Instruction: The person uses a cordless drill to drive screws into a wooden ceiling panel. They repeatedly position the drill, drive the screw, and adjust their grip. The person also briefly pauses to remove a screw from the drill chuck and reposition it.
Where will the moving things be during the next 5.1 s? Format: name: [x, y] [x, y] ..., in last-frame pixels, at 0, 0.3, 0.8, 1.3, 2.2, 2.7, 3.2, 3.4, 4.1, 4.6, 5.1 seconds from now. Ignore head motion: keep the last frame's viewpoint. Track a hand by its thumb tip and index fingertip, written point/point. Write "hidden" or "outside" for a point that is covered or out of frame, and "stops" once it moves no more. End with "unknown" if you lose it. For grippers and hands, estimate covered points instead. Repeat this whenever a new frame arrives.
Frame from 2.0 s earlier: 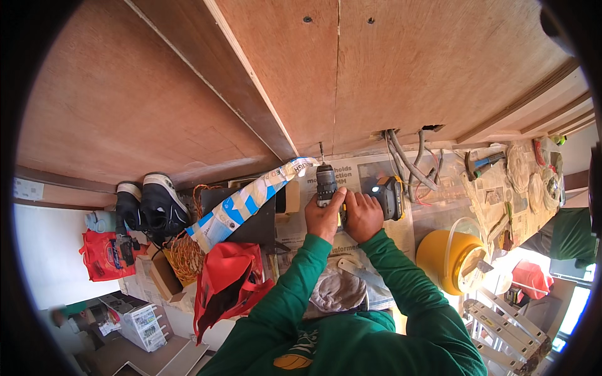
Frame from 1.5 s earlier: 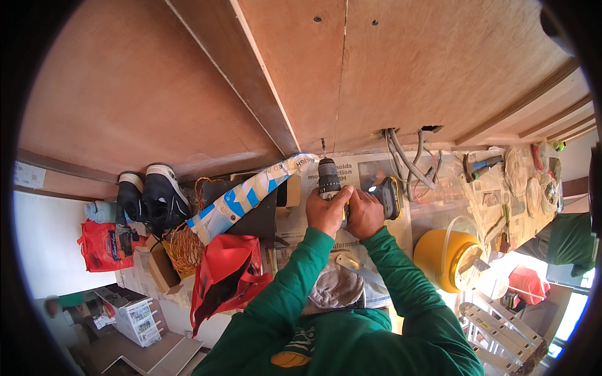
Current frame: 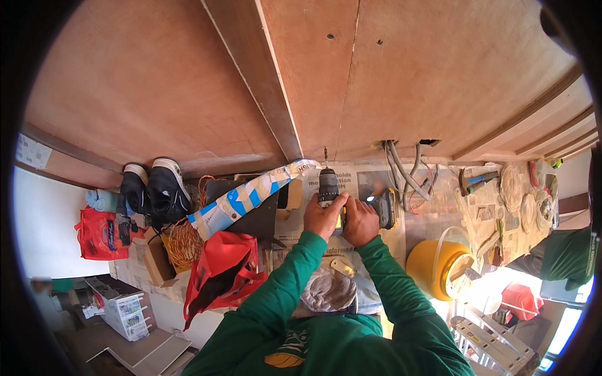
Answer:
cordless drill: [328, 188] [329, 190] [328, 189] [330, 189] [332, 193] [332, 192] [328, 183] [326, 175] [373, 212] [382, 220] [387, 212]
left hand: [345, 195]/[336, 196] [346, 208]/[328, 201] [342, 204]/[324, 197] [343, 193]/[335, 201] [347, 197]/[337, 204] [345, 195]/[338, 201] [342, 186]/[330, 192] [341, 180]/[327, 187] [340, 166]/[312, 149] [360, 182]/[349, 156] [340, 170]/[338, 174]
right hand: [344, 212]/[346, 201] [343, 213]/[349, 190] [341, 213]/[348, 190] [347, 216]/[350, 203] [348, 216]/[353, 209] [348, 215]/[353, 209] [345, 205]/[347, 197] [341, 205]/[344, 193] [359, 234]/[374, 212] [366, 234]/[378, 222] [369, 226]/[382, 217]

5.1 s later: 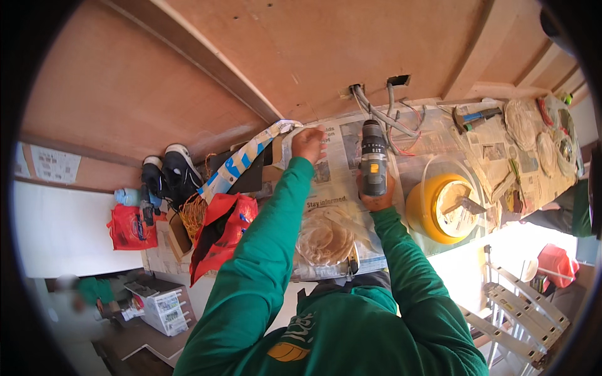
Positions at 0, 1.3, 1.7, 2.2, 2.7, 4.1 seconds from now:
cordless drill: [373, 158] [365, 168] [377, 165] [371, 171] stops
left hand: [322, 127]/[324, 133] [318, 200]/[321, 195] [317, 125]/[315, 128] [306, 105]/[302, 109] [306, 103]/[300, 107] [305, 99]/[295, 108]
right hand: [358, 175]/[369, 164] [351, 182]/[364, 170] [359, 178]/[371, 168] [352, 187]/[366, 173] stops

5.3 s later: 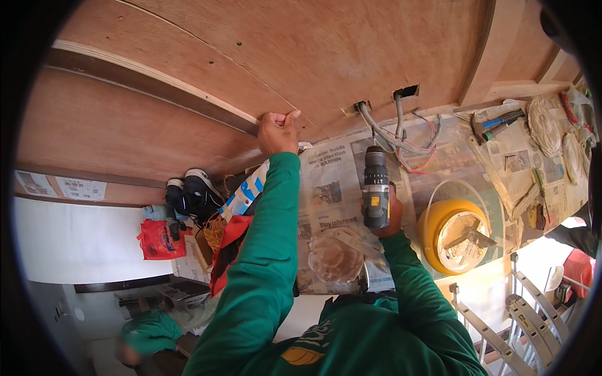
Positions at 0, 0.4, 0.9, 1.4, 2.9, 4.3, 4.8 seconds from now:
cordless drill: [375, 186] [381, 184] [392, 173] [405, 167] [407, 167] [387, 176] [385, 181]
left hand: [296, 111]/[284, 122] [296, 110]/[287, 118] [316, 253]/[317, 248] [259, 267]/[259, 264] [221, 247]/[219, 249] [196, 252]/[196, 257] [157, 228]/[160, 228]
right hand: [361, 202]/[375, 188] [365, 200]/[378, 187] [372, 191]/[381, 180] [389, 180]/[396, 166] [387, 183]/[394, 173] [368, 195]/[379, 185] [368, 199]/[379, 184]

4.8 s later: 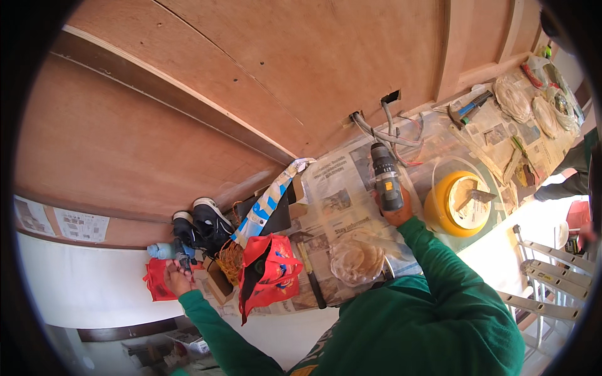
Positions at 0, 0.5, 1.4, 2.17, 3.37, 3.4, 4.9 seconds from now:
cordless drill: [387, 177] [352, 208] [344, 220] [331, 205] [314, 189] [313, 190] [302, 180]
left hand: [168, 261]/[171, 261] [284, 177]/[290, 177] [293, 169]/[301, 172] [297, 160]/[305, 160] [302, 140]/[307, 144] [302, 140]/[306, 144] [312, 188]/[301, 174]
right hand: [375, 196]/[382, 182] [358, 229]/[355, 197] [349, 242]/[348, 206] [338, 224]/[339, 194] [324, 209]/[326, 180] [323, 210]/[324, 181] [307, 208]/[315, 185]

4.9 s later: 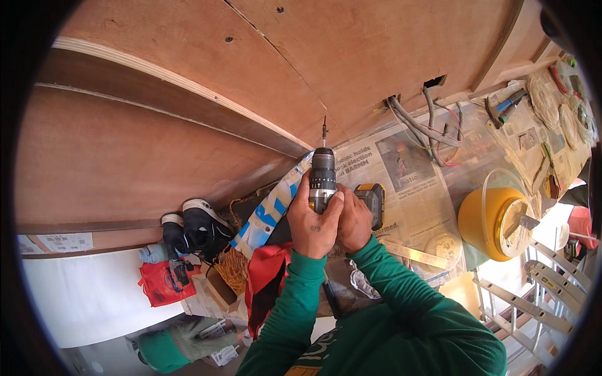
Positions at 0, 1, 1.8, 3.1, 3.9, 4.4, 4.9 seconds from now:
cordless drill: [323, 180] [324, 181] [324, 180] [318, 177] [320, 172] [326, 163] [382, 177]
left hand: [338, 194]/[323, 174] [337, 195]/[319, 172] [337, 194]/[318, 171] [331, 193]/[311, 167] [334, 185]/[313, 160] [338, 177]/[320, 160] [323, 148]/[323, 148]
right hand: [326, 212]/[337, 185] [329, 209]/[336, 188] [328, 208]/[336, 188] [318, 207]/[329, 186] [320, 205]/[331, 182] [328, 202]/[338, 177] [377, 202]/[387, 179]

